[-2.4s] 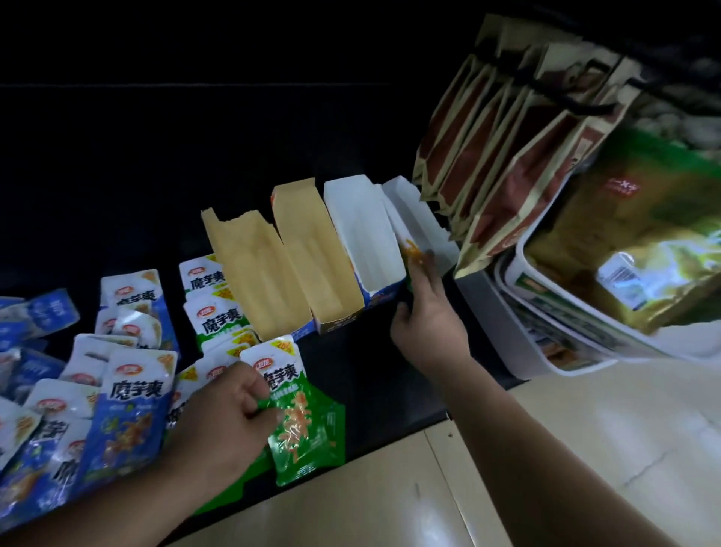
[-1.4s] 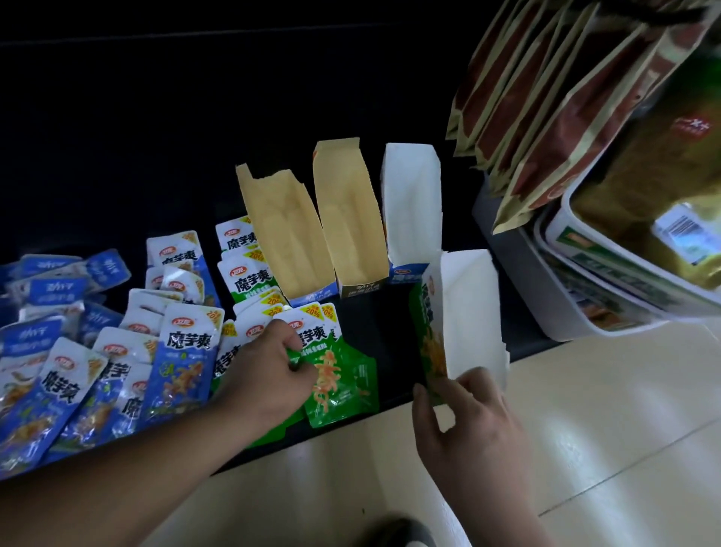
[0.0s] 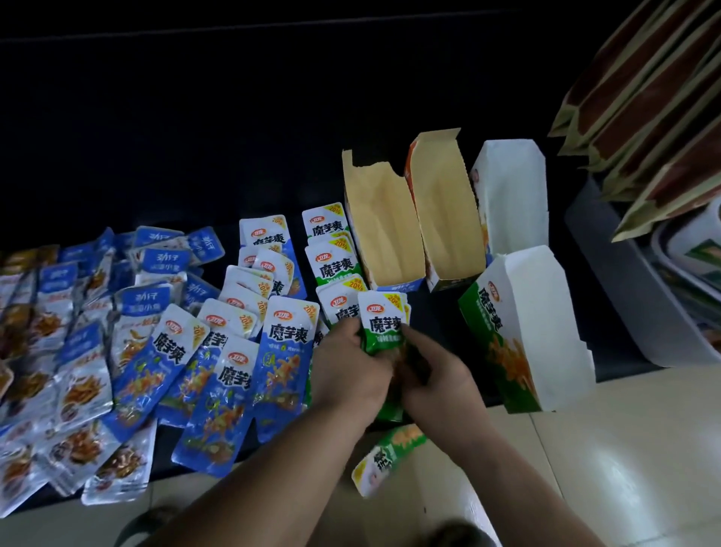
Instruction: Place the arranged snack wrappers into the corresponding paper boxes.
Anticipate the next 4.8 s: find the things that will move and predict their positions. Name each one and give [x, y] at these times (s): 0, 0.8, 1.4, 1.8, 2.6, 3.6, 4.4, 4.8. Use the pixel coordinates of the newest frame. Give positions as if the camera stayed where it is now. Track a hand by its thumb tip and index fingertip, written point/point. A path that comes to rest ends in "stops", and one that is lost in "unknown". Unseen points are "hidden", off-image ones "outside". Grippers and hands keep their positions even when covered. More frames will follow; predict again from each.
green and white paper box: [526, 329] [526, 329] [526, 329] [526, 329] [529, 350] [547, 351] stops
bunch of green snack packets: [383, 338] [345, 452] [369, 418] [553, 343] [534, 289] [550, 288] [557, 285] [557, 285]
green snack packet: [388, 458] [416, 443] [447, 457] hidden hidden hidden hidden hidden
bunch of green snack packets: [341, 302] [341, 302] [341, 302] [341, 302] [341, 302] [341, 302] [341, 302] [365, 331]
left hand: [396, 347]/[384, 329] [352, 466]/[346, 445] [379, 415]/[384, 389] [594, 343]/[584, 303] [500, 343]/[512, 307] [440, 381]/[439, 353] [440, 383]/[437, 355] [379, 417]/[371, 365]
right hand: [401, 375]/[399, 322] [380, 487]/[367, 442] [453, 426]/[437, 411] [556, 355]/[567, 290] [540, 296]/[552, 263] [541, 291]/[581, 243] [503, 339]/[496, 324] [371, 351]/[391, 323]

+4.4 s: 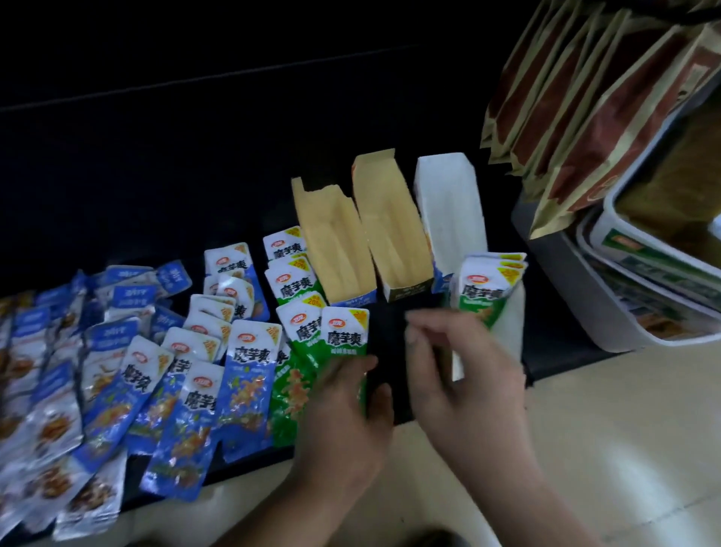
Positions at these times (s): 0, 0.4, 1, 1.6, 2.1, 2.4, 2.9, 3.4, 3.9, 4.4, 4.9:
bunch of green snack packets: [319, 355] [320, 344] [312, 366] [323, 344] [270, 361] [324, 305] [517, 278] [487, 313] [483, 320] stops
bunch of green snack packets: [291, 267] [291, 267] [291, 267] [291, 267] [291, 267] [291, 267] [291, 267] [291, 267] [291, 267] [293, 283] [294, 278]
left hand: [386, 387]/[383, 360] [335, 426]/[331, 377] [285, 416]/[264, 407] [327, 360]/[316, 351] [278, 357]/[257, 331] [330, 327]/[311, 282] [505, 312]/[497, 273] [476, 321]/[469, 265] [437, 335]/[432, 298] [276, 298]/[273, 275] [304, 280]/[300, 280]
right hand: [420, 336]/[414, 323] [328, 363]/[348, 334] [324, 377]/[349, 337] [343, 373]/[348, 335] [293, 376]/[294, 327] [358, 352]/[368, 279] [510, 326]/[537, 285] [493, 333]/[552, 260] [506, 307]/[536, 267] [290, 335]/[298, 301] [308, 334]/[304, 290]

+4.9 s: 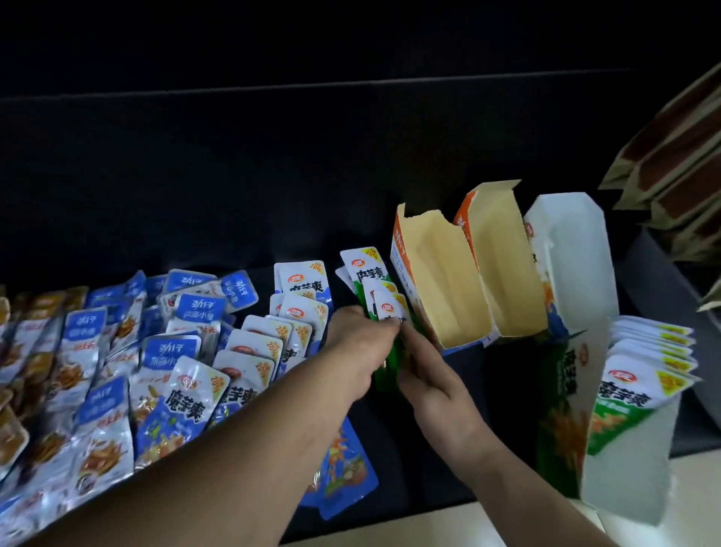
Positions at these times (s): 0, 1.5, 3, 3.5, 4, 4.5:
green and white paper box: [608, 429] [608, 429] [647, 409] [631, 365] [588, 303] [591, 277]
bunch of green snack packets: [381, 310] [678, 419] [676, 388] [617, 251] stops
left hand: [395, 315]/[389, 314] [645, 432]/[657, 397] [636, 427]/[672, 367] [597, 337]/[576, 302] [524, 334]/[531, 313] [493, 352]/[499, 315]
right hand: [399, 381]/[395, 327] [673, 441]/[672, 419] [679, 419]/[700, 385] [613, 413]/[720, 384] [586, 363]/[678, 323] [559, 352]/[630, 300]

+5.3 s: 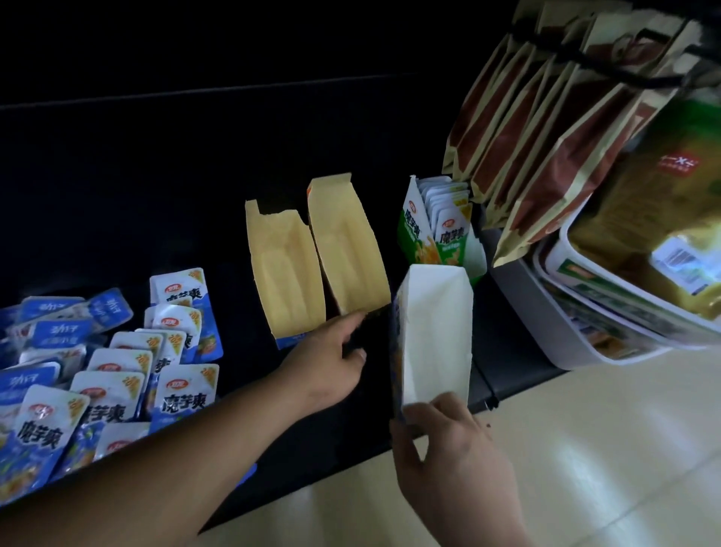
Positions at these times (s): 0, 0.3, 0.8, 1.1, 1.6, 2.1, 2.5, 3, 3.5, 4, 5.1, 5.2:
blue and white paper box: [433, 341] [394, 393] [263, 397] [266, 383] stops
bunch of blue snack packets: [107, 412] [107, 412] [107, 412] [119, 414] [151, 396] [181, 396] [197, 392] [194, 379] [208, 376] [208, 368] [154, 345] [166, 349]
left hand: [362, 345]/[365, 304] [354, 356]/[354, 379] [183, 485]/[198, 477] [69, 494]/[83, 446] [63, 506]/[93, 418] [105, 474]/[97, 439] [146, 482]/[140, 436] [167, 454]/[135, 397] [147, 434]/[133, 385] [155, 409]/[138, 371] [94, 373]/[74, 346] [99, 378]/[86, 342]
right hand: [392, 433]/[399, 430] [354, 472]/[360, 468] [241, 502]/[252, 458] [83, 508]/[115, 491] [135, 466]/[151, 376] [153, 449]/[164, 372] [167, 450]/[171, 371] [176, 443]/[178, 356] [205, 423]/[203, 344] [203, 411]/[209, 355] [76, 332]/[152, 292] [90, 326]/[120, 292]

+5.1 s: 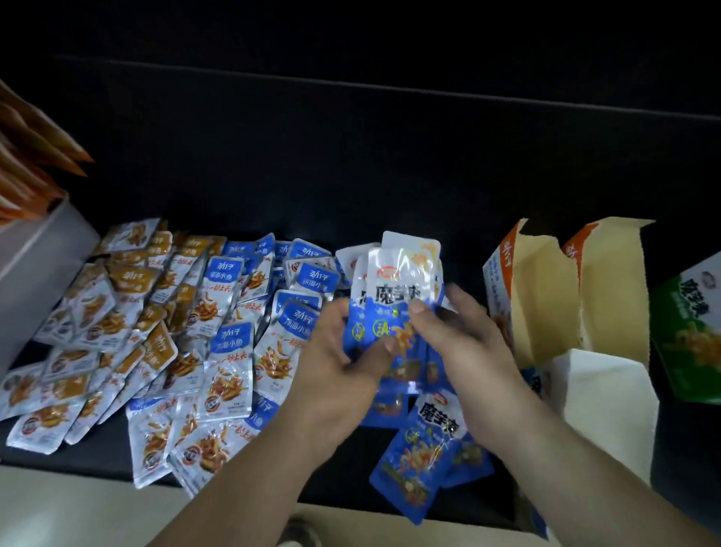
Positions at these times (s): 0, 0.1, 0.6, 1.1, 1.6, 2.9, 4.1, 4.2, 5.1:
bunch of blue snack packets: [394, 321] [408, 331] [586, 347] [597, 367] [567, 386] [600, 439] [599, 405] stops
bunch of blue snack packets: [406, 314] [406, 314] [406, 314] [406, 314] [406, 314] [406, 314] [413, 330] [420, 326] [434, 312]
blue snack packet: [422, 451] [422, 451] [422, 451] [422, 451] [422, 451] [458, 434] [455, 449] stops
left hand: [392, 340]/[381, 309] [404, 349]/[400, 312] [650, 390]/[630, 309] [656, 431]/[617, 365] [585, 405]/[583, 345] [478, 466]/[471, 467] [393, 345]/[377, 323] [400, 341]/[385, 306] [445, 325]/[442, 300]
right hand: [408, 304]/[434, 280] [411, 300]/[422, 274] [617, 388]/[598, 295] [640, 427]/[661, 348] [627, 404]/[646, 345] [619, 434]/[610, 401] [432, 323]/[426, 328] [437, 327]/[439, 316] [446, 346]/[447, 299]

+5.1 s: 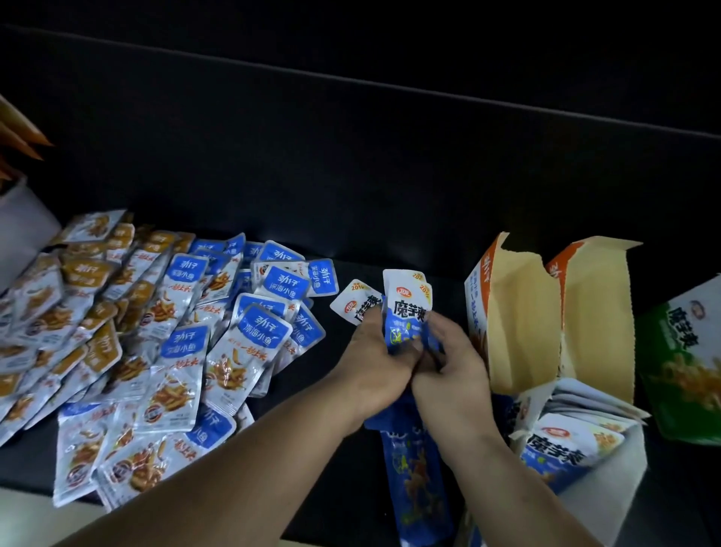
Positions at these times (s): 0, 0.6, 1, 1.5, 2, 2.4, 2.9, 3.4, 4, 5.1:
bunch of blue snack packets: [575, 434] [575, 434] [568, 408] [603, 404] stops
bunch of blue snack packets: [406, 327] [501, 358] [657, 461] [586, 482] [573, 514] [588, 456] stops
blue snack packet: [417, 485] [417, 485] [417, 485] [417, 485] [417, 485] [401, 472] [331, 374] [365, 383] [379, 371] [639, 518]
small bunch of blue snack packets: [363, 305] [363, 305] [363, 305] [363, 305] [363, 305] [363, 305] [396, 312] [400, 383] [368, 351] [572, 454]
left hand: [413, 342]/[412, 314] [514, 344]/[521, 262] [573, 497]/[608, 438] [538, 491]/[557, 442] [478, 445]/[478, 416] [397, 462]/[380, 401] [326, 353]/[313, 352] [352, 370]/[341, 357] [387, 381]/[384, 371] [590, 524]/[588, 479]
right hand: [414, 364]/[419, 314] [509, 332]/[511, 268] [622, 492]/[635, 411] [555, 513]/[620, 430] [581, 500]/[651, 423] [458, 436]/[453, 406] [388, 348]/[400, 307] [413, 392]/[403, 357] [405, 436]/[404, 357] [621, 540]/[639, 455]

